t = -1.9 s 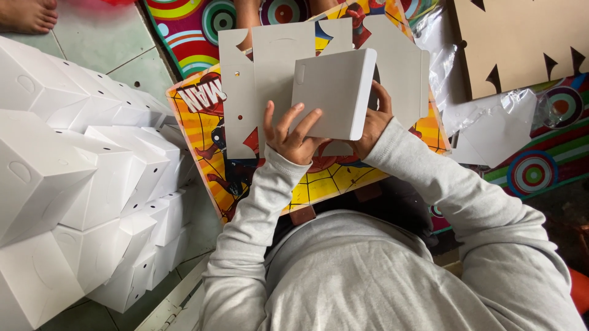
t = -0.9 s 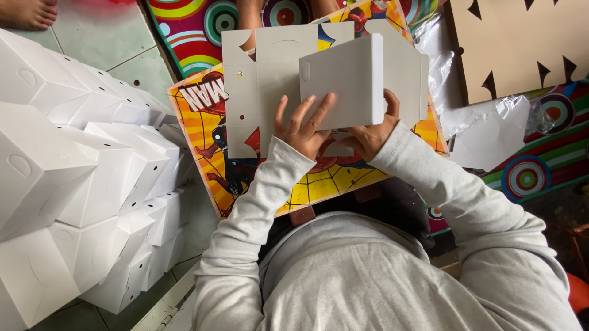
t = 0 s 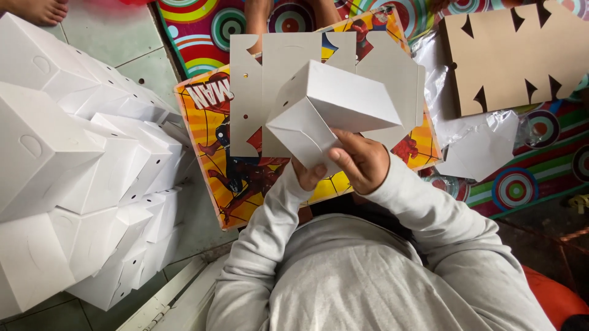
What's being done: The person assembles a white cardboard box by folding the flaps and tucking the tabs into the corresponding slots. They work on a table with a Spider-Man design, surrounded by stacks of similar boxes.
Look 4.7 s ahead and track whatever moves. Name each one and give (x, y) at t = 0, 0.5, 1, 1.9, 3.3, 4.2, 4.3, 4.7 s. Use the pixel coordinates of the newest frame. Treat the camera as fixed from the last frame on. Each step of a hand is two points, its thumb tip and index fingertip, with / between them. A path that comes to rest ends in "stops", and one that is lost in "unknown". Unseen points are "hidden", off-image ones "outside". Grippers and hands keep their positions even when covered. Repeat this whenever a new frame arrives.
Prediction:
white cardboard box: (327, 115) (308, 136) (310, 133) (305, 133) (308, 128) (311, 122) stops
left hand: (319, 168)/(311, 126) (290, 161)/(287, 130) (293, 165)/(283, 121) (295, 158)/(289, 122) (272, 135)/(292, 136) (279, 136)/(289, 118) (277, 136)/(286, 118) (267, 124)/(286, 118)
right hand: (330, 153)/(324, 131) (351, 128)/(344, 132) (350, 125)/(327, 133) (334, 203)/(324, 153) (340, 151)/(353, 154) (335, 156)/(339, 158) (339, 158)/(343, 156) (347, 145)/(346, 150)

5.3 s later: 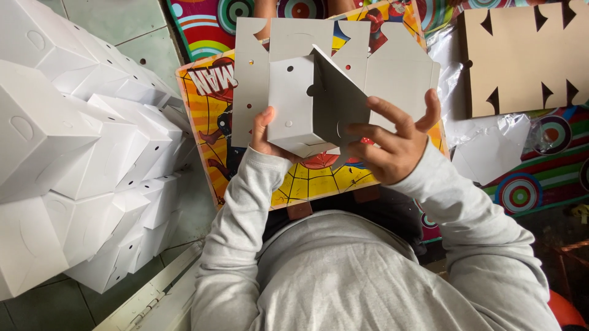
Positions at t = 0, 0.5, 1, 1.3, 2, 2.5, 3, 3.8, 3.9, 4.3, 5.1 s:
white cardboard box: (313, 106) (318, 104) (312, 104) (313, 109) (309, 115) (324, 139) (321, 140) (317, 144) (317, 145) (316, 146) (306, 147)
left hand: (270, 97)/(293, 104) (284, 106)/(304, 109) (283, 112)/(304, 110) (286, 115)/(312, 114) (279, 136)/(298, 115) (314, 173)/(295, 113) (338, 171)/(301, 123) (322, 180)/(283, 128) (321, 181)/(283, 127) (320, 187)/(280, 131) (302, 172)/(260, 126)
right hand: (344, 155)/(348, 147) (329, 136)/(352, 135) (335, 144)/(354, 122) (338, 148)/(359, 109) (318, 162)/(336, 140) (339, 160)/(352, 93) (336, 166)/(348, 109) (325, 175)/(338, 122) (326, 175)/(339, 124) (321, 174)/(336, 127) (309, 194)/(311, 137)

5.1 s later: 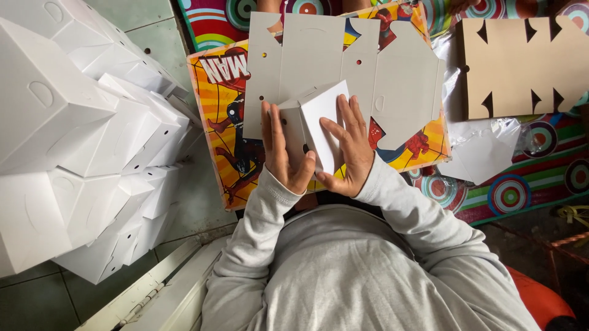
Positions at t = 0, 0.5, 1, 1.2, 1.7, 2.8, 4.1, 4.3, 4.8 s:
white cardboard box: (316, 127) (318, 133) (313, 135) (315, 131) (311, 123) (313, 109) (312, 124) (320, 129) (322, 106)
left hand: (311, 152)/(272, 104) (310, 164)/(275, 111) (305, 160)/(269, 112) (312, 160)/(271, 116) (311, 169)/(274, 116) (305, 153)/(274, 105) (277, 155)/(266, 113) (285, 160)/(286, 128) (284, 166)/(244, 116)
right hand: (317, 175)/(321, 119) (320, 173)/(332, 125) (317, 178)/(327, 134) (317, 174)/(328, 133) (314, 176)/(322, 129) (311, 163)/(312, 149) (357, 156)/(359, 122) (364, 155)/(364, 119) (357, 111)/(363, 66)

